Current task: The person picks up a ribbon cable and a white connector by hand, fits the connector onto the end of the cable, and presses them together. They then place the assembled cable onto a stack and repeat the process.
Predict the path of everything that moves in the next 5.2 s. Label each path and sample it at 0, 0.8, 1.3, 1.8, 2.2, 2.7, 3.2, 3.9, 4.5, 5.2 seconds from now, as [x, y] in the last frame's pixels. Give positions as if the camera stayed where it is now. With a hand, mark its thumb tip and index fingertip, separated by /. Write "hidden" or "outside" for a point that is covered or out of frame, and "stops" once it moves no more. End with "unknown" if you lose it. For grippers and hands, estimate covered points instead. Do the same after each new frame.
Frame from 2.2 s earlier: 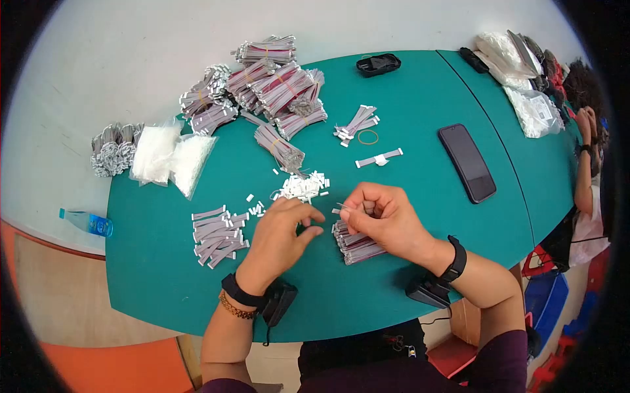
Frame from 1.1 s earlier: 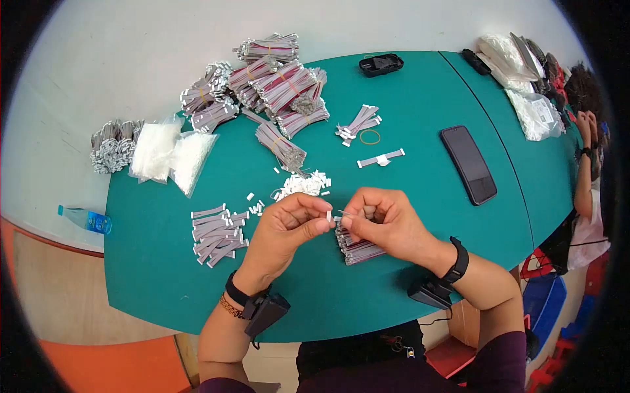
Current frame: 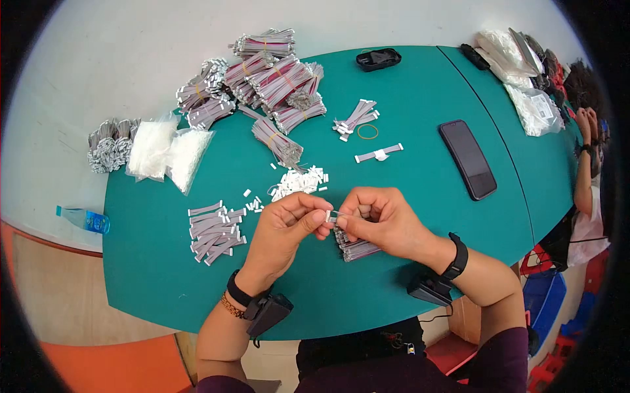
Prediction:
left hand: [323, 214]/[328, 208] [325, 214]/[328, 210] [327, 217]/[330, 211] [330, 218]/[330, 212] [331, 223]/[332, 210] [332, 224]/[334, 210] [331, 223]/[330, 210] [332, 225]/[335, 210] [332, 221]/[333, 209] [333, 218]/[330, 210]
right hand: [341, 221]/[345, 226] [341, 221]/[346, 227] [343, 224]/[349, 227] [343, 225]/[353, 228] [344, 220]/[352, 223] [345, 221]/[354, 225] [343, 220]/[348, 225] [343, 220]/[346, 227] [345, 210]/[345, 221] [343, 215]/[341, 221]

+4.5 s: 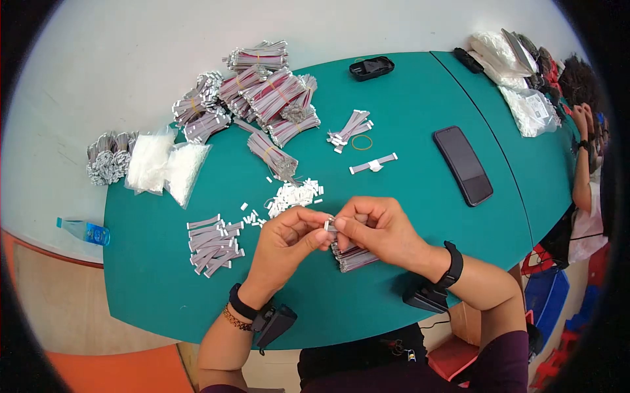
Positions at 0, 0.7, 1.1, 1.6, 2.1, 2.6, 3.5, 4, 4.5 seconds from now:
left hand: [326, 234]/[327, 222] [327, 231]/[324, 223] [327, 230]/[324, 223] [325, 228]/[323, 224] [324, 224]/[327, 218] [317, 223]/[322, 231] [319, 225]/[320, 238] stops
right hand: [339, 223]/[339, 233] [337, 228]/[336, 234] [339, 228]/[336, 236] [338, 227]/[335, 231] [338, 225]/[340, 227] [337, 231]/[338, 236] stops

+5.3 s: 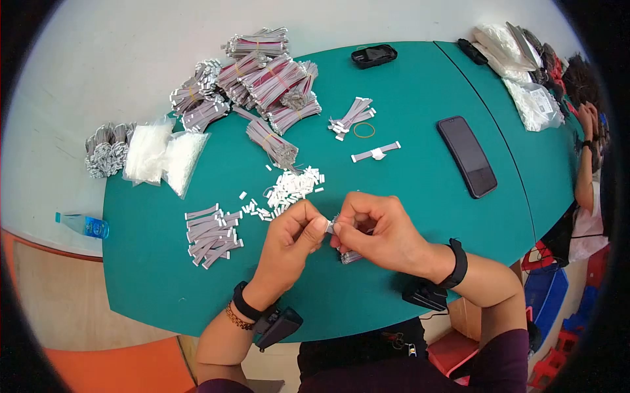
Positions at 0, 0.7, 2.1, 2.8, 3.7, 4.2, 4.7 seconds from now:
grey ribbon cable: [333, 228] [332, 227] [322, 217] [315, 204] [205, 229] stops
small white connector: [328, 226] [326, 225] [305, 210] [285, 202] [186, 237] hidden hidden
left hand: [324, 221]/[321, 232] [323, 216]/[322, 230] [305, 202]/[299, 211] [281, 196]/[279, 204] [183, 239]/[182, 249] [289, 199]/[284, 194] [308, 200]/[301, 197]
right hand: [336, 230]/[348, 235] [337, 226]/[348, 233] [336, 224]/[343, 239] [350, 227]/[360, 236] [376, 241]/[379, 232] [373, 240]/[377, 231] [371, 237]/[375, 229]

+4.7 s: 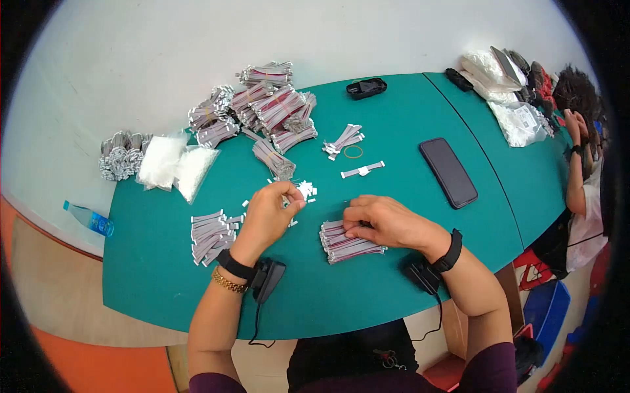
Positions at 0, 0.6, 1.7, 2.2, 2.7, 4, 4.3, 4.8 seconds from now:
grey ribbon cable: [352, 230] [344, 232] [320, 209] [333, 212] [327, 211] stops
left hand: [301, 205]/[295, 202] [319, 210]/[322, 210] [316, 208]/[315, 207] [321, 215]/[321, 206] [322, 213]/[322, 212] stops
right hand: [353, 234]/[356, 228] [346, 236]/[344, 230] [324, 208]/[322, 213] [336, 209]/[332, 216] [331, 217]/[331, 222] stops

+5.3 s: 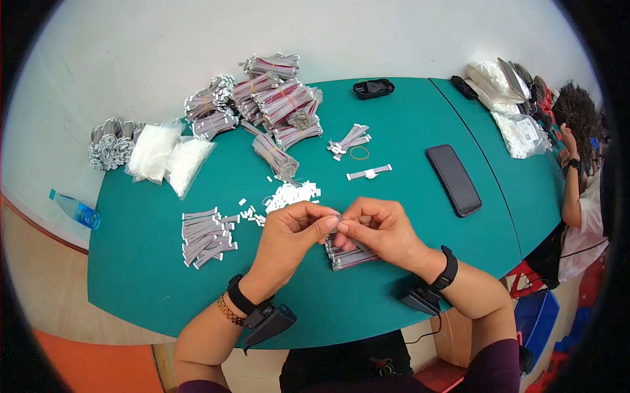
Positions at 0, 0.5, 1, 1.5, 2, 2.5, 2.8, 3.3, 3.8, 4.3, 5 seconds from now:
small white connector: hidden hidden hidden [327, 209] [332, 217] [335, 219] [335, 220] stops
left hand: [334, 221]/[335, 217] [333, 219]/[333, 217] [334, 222]/[335, 218] [326, 212]/[331, 203] [327, 216]/[334, 210] [330, 217]/[337, 212] [330, 218]/[337, 212] [333, 219]/[338, 212] [336, 223]/[339, 212] [336, 225]/[338, 212] [337, 230]/[340, 218]
right hand: [344, 225]/[343, 231] [345, 220]/[339, 226] [345, 222]/[345, 226] [350, 215]/[351, 218] [347, 223]/[349, 225] [346, 225]/[347, 228] [346, 225]/[347, 227] [347, 224]/[349, 227] [347, 224]/[354, 227] [347, 225]/[352, 229] [348, 228]/[350, 232]

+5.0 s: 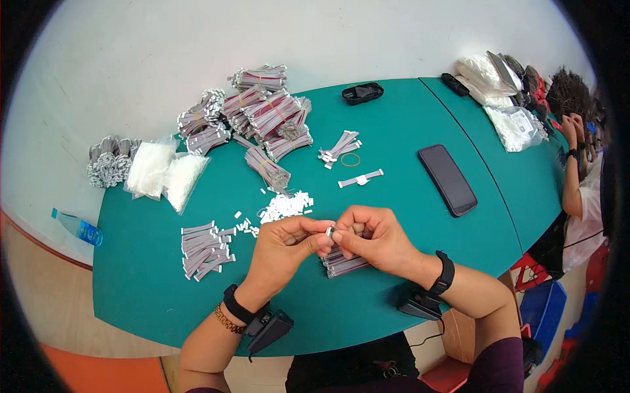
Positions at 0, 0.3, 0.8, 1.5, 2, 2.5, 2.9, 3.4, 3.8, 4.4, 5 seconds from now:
grey ribbon cable: [334, 232] [334, 229] [332, 229] [329, 230] [327, 234] [330, 235] [327, 238] [330, 232] [340, 248] [340, 248] [329, 241]
left hand: [326, 239]/[329, 227] [327, 235]/[329, 225] [326, 231]/[327, 224] [325, 228]/[326, 225] [324, 227]/[324, 226] [323, 227]/[327, 224] [323, 227]/[324, 225] [320, 224]/[326, 232] [321, 226]/[325, 238] [320, 227]/[322, 239] [326, 230]/[321, 240]

